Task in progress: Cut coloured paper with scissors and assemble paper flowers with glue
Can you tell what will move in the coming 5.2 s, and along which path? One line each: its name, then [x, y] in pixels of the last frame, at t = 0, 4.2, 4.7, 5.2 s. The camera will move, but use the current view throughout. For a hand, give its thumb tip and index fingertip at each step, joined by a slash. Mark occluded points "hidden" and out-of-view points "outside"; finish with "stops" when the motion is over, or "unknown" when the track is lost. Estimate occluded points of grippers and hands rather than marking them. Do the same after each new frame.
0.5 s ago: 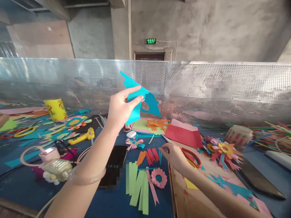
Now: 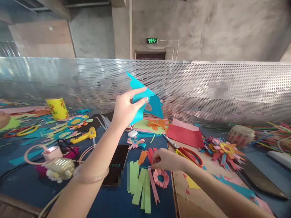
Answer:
blue paper sheet with cut-outs: [145, 102] [180, 131] stops
left hand: [147, 99]/[146, 88] [163, 177]/[174, 154] [161, 144]/[160, 132] [165, 166]/[159, 160]
right hand: [153, 166]/[157, 168] [166, 171]/[166, 167] [152, 198]/[147, 171] [162, 181]/[155, 165]

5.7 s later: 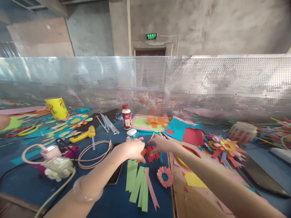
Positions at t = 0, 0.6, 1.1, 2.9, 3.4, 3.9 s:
yellow hot glue gun: [85, 134] [85, 134] [85, 134] [85, 134] [76, 138] [118, 111]
left hand: [145, 164]/[139, 157] [142, 161]/[139, 153] [142, 156]/[140, 154] [119, 124]/[122, 121] [103, 125]/[100, 122] [117, 116]/[110, 104]
right hand: [148, 157]/[147, 145] [148, 156]/[149, 149] [144, 177]/[147, 171] [159, 133]/[158, 129] [163, 144]/[159, 143] [152, 154]/[149, 160]

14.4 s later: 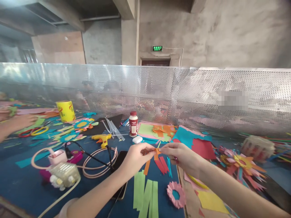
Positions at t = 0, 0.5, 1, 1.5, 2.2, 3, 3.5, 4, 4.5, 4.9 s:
short orange paper strip: [157, 153] [160, 158] [161, 158] [161, 158] [161, 158] [181, 167] [175, 173] [169, 172] [169, 168] [172, 171]
left hand: [155, 152]/[157, 151] [158, 156]/[158, 158] [158, 156]/[159, 158] [159, 157]/[159, 158] [159, 157]/[159, 160] [157, 176]/[165, 176] [162, 184]/[167, 183] [159, 179]/[161, 176] [159, 177]/[160, 177] [163, 178]/[162, 180]
right hand: [160, 149]/[162, 153] [164, 158]/[165, 166] [165, 158]/[166, 168] [165, 158]/[165, 168] [164, 158]/[163, 166] [185, 170]/[184, 181] [182, 180]/[178, 180] [174, 173]/[170, 177] [168, 174]/[168, 170] [168, 174]/[170, 173]

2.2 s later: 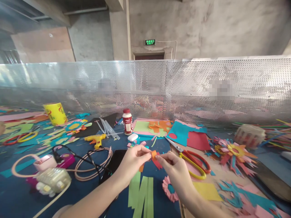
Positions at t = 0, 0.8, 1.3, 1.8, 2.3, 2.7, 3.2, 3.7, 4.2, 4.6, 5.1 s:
short orange paper strip: [154, 155] [169, 164] [162, 172] [159, 169] [159, 165] [162, 168] [165, 177] [170, 191] [161, 174] [160, 173] [170, 156]
left hand: [152, 154]/[152, 157] [147, 175]/[154, 174] [151, 183]/[155, 181] [149, 177]/[151, 174] [150, 175]/[151, 175] [154, 176]/[153, 178] [159, 191]/[160, 179] [157, 173]/[160, 176] [159, 166]/[156, 172] [157, 174]/[157, 176] [160, 201]/[163, 176]
right hand: [157, 155]/[156, 163] [172, 168]/[172, 178] [168, 179]/[165, 178] [162, 171]/[159, 175] [158, 172]/[158, 167] [158, 172]/[160, 171] unknown

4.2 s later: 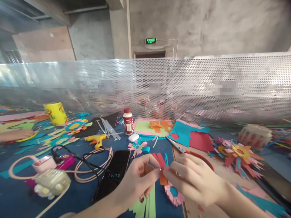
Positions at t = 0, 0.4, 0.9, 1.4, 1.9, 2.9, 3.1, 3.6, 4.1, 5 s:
short orange paper strip: [164, 178] [164, 177] [174, 160] [182, 144] [151, 153] [161, 145] [163, 144] [160, 139] [157, 152] [151, 178]
left hand: [162, 169]/[159, 176] [159, 179]/[160, 180] [164, 209]/[167, 181] [126, 150]/[141, 149] [155, 155]/[154, 154] [143, 146]/[142, 143] [142, 149]/[143, 149] [142, 152]/[143, 154] [148, 151]/[149, 148] [149, 147]/[152, 150]
right hand: [177, 178]/[164, 176] [171, 176]/[168, 174] unknown

